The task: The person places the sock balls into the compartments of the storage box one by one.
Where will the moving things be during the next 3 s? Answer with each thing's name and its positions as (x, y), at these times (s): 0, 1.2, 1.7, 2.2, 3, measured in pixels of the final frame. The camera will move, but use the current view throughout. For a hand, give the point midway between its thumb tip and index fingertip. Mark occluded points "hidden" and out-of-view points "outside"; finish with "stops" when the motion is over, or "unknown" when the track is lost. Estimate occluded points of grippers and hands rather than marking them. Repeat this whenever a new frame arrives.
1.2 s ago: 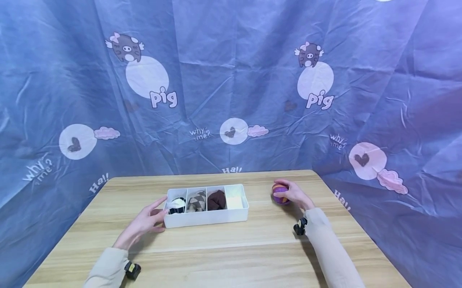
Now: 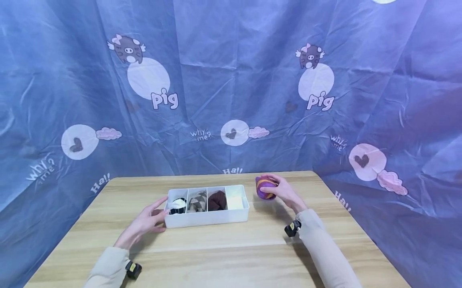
purple and orange striped sock ball: (266, 188) (236, 190) (236, 192) (236, 197) (237, 200)
right hand: (267, 184) (236, 186) (235, 190) (234, 196) (238, 192)

